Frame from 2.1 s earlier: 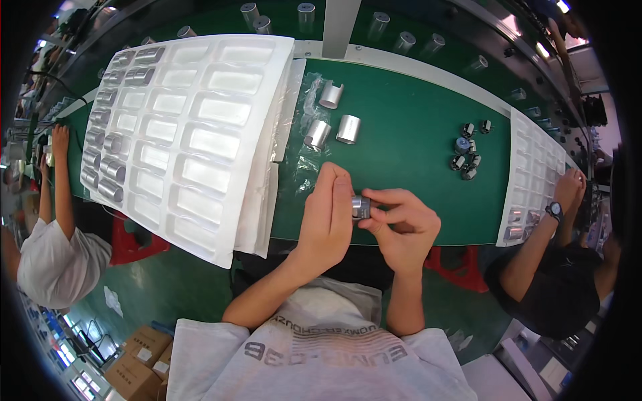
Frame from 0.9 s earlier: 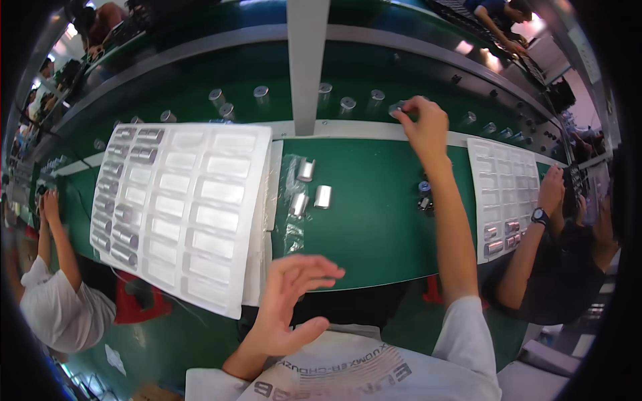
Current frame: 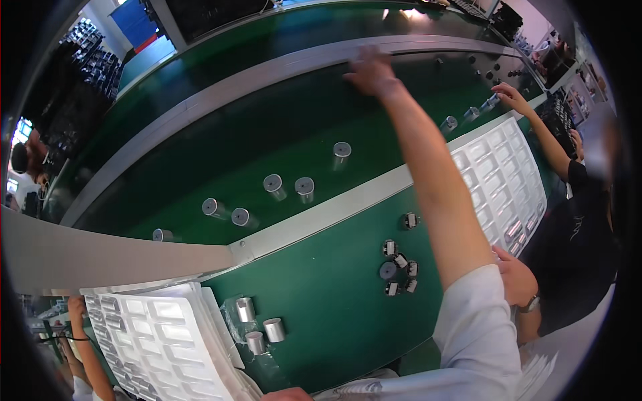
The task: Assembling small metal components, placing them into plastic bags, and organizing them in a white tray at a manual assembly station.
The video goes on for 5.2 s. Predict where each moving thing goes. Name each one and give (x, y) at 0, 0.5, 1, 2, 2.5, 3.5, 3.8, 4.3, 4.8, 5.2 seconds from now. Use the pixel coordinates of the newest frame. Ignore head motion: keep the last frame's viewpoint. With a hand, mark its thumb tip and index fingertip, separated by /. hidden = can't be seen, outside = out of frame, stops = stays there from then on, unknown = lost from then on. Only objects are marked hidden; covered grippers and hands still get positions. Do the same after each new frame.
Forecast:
silver metal sleeve: hidden hidden hidden hidden outside outside outside outside (289, 219) (231, 331)
silver metal sleeve: hidden hidden hidden hidden (264, 365) (264, 365) (264, 365) (264, 365) (273, 351) (294, 361)
dark grey plastic insert: hidden hidden (364, 292) (354, 332) (349, 344) (324, 371) (327, 375) hidden hidden hidden
left hand: outside outside (118, 350)/(108, 340) (300, 380)/(290, 377) (314, 379)/(306, 380) (299, 368)/(312, 366) (337, 369)/(313, 368) (345, 383)/(316, 358) (286, 359)/(275, 342) (307, 358)/(286, 351)
right hand: (348, 78)/(357, 65) (318, 156)/(321, 138) (349, 299)/(344, 288) (347, 339)/(347, 325) (345, 351)/(344, 338) (334, 375)/(332, 374) (340, 384)/(343, 369) (327, 395)/(313, 384) (306, 175)/(308, 161) (350, 312)/(338, 299)

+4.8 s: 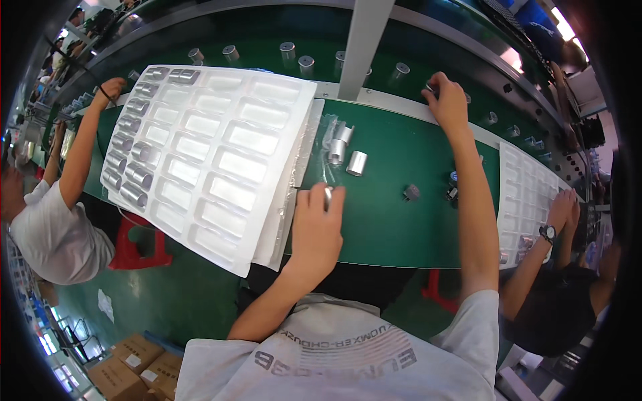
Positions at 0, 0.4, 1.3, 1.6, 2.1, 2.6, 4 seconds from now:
silver metal sleeve: (431, 88) (412, 88) (412, 88) (412, 88) (412, 88) (412, 88) hidden
silver metal sleeve: (328, 195) (349, 209) (360, 223) (357, 227) (343, 229) (342, 231) hidden
dark grey plastic insert: (411, 192) (411, 192) (371, 220) (368, 225) (346, 236) (345, 238) hidden
left hand: (327, 215)/(337, 187) (355, 219)/(349, 195) (369, 236)/(372, 206) (358, 240)/(364, 198) (365, 230)/(367, 209) (363, 232)/(356, 211) (387, 61)/(380, 47)
right hand: (428, 90)/(435, 82) (412, 197)/(413, 178) (369, 236)/(380, 222) (366, 235)/(377, 222) (375, 236)/(377, 231) (458, 162)/(464, 155) (468, 195)/(466, 181)

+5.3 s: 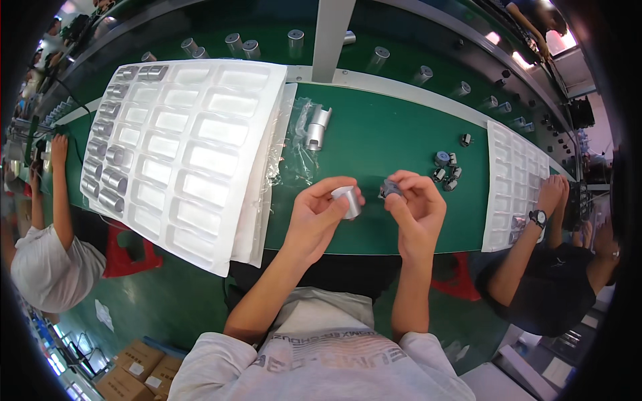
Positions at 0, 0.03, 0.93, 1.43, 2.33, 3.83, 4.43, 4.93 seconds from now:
silver metal sleeve: (346, 202) (346, 200) (341, 198) (340, 199) (341, 210) (386, 70) stops
silver metal sleeve: (315, 136) (315, 136) (315, 136) (315, 136) (315, 136) (346, 194) (339, 208) (348, 208)
dark grey plastic insert: (389, 188) (387, 189) (366, 201) (358, 202) hidden hidden hidden hidden
grey insert with blue top: (441, 158) (441, 158) (441, 158) (441, 158) (441, 158) (380, 199) (348, 210) (361, 209)
left hand: (344, 199)/(353, 181) (343, 197)/(352, 179) (349, 198)/(342, 187) (348, 201)/(345, 195) (364, 209)/(355, 189) (345, 205)/(352, 176) (330, 196)/(339, 196) (337, 194)/(345, 197)
right hand: (388, 198)/(396, 174) (388, 200)/(396, 176) (357, 216)/(376, 200) (355, 215)/(366, 211) (349, 227)/(351, 195) (384, 210)/(386, 185) (357, 220)/(356, 208) (367, 217)/(369, 214)

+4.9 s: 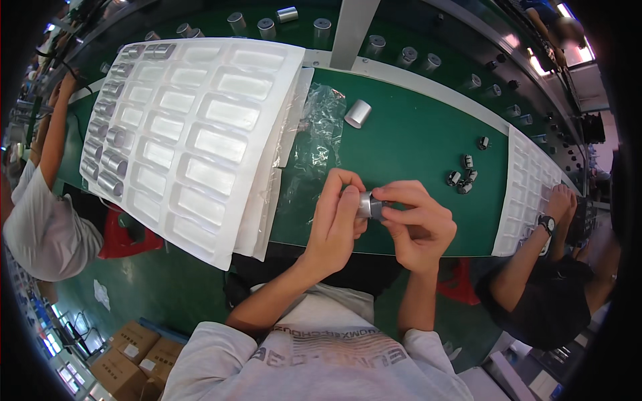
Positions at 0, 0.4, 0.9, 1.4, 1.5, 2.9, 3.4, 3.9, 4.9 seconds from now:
silver metal sleeve: (363, 205) (361, 204) (350, 200) (353, 211) (351, 212) (346, 213) (378, 149) (450, 63) (428, 53)
left hand: (351, 188)/(358, 192) (356, 189)/(357, 191) (355, 197)/(353, 191) (374, 225)/(364, 206) (368, 224)/(362, 208) (376, 220)/(364, 203) (352, 171)/(351, 140) (369, 136)/(371, 102) (364, 123)/(358, 105)
right hand: (381, 215)/(384, 213) (375, 214)/(382, 209) (363, 210)/(367, 183) (349, 223)/(357, 178) (347, 224)/(356, 181) (346, 219)/(353, 176) (378, 165)/(392, 132) (439, 69)/(450, 64) (382, 3)/outside

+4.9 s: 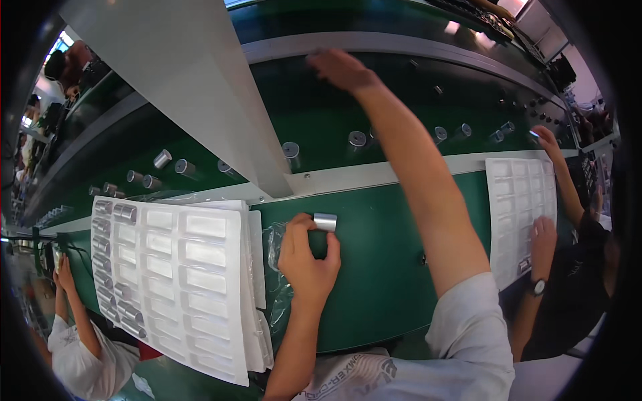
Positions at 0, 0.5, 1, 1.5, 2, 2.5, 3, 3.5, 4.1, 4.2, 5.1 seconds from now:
silver metal sleeve: (368, 144) (354, 144) (354, 144) (354, 144) (354, 144) (354, 144) (354, 144) (354, 144) hidden hidden hidden
silver metal sleeve: (324, 222) (330, 221) (329, 225) (316, 291) (329, 316) (315, 339) (312, 344) (318, 346) (300, 341) (300, 356) (396, 174)
dark grey plastic insert: hidden hidden hidden (387, 221) (381, 280) (348, 296) (341, 303) (334, 316) hidden hidden hidden
left hand: (327, 235)/(315, 226) (331, 234)/(317, 224) (334, 230)/(322, 213) (329, 277)/(318, 259) (326, 293)/(327, 281) (339, 308)/(331, 297) (332, 306)/(330, 296) (347, 309)/(330, 295) (331, 297)/(320, 287) (314, 298)/(320, 285) (125, 310)/(117, 298)
right hand: (318, 71)/(310, 63) (413, 77)/(419, 68) (406, 113)/(409, 101) (385, 230)/(389, 214) (372, 287)/(392, 274) (344, 308)/(354, 295) (344, 308)/(346, 295) (351, 324)/(350, 276) (333, 341)/(346, 287) (331, 332)/(324, 306) (414, 146)/(416, 140)

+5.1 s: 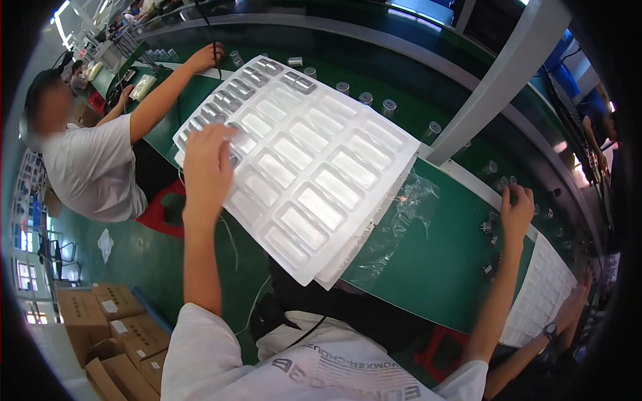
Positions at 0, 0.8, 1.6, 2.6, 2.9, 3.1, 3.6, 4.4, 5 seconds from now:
silver metal sleeve: (505, 186) (486, 172) (486, 172) (486, 172) (486, 172) (486, 172) (486, 172) (486, 172) hidden
silver metal sleeve: (241, 140) (375, 270) (417, 253) (411, 267) (411, 268) (412, 274) (415, 272) (418, 267) (499, 174)
dark grey plastic insert: hidden (480, 226) (461, 258) (440, 262) (435, 265) (435, 269) hidden hidden hidden
left hand: (225, 147)/(233, 129) (383, 300)/(381, 255) (426, 253)/(431, 245) (426, 279)/(436, 240) (425, 278)/(437, 239) (422, 280)/(435, 245) (422, 280)/(431, 241) (418, 265)/(421, 235) (214, 164)/(232, 140)
right hand: (509, 188)/(511, 186) (480, 234)/(485, 219) (451, 267)/(463, 249) (432, 271)/(440, 258) (429, 275)/(435, 264) (428, 277)/(433, 268) (408, 278)/(433, 250) (425, 273)/(435, 250) (503, 175)/(507, 160)

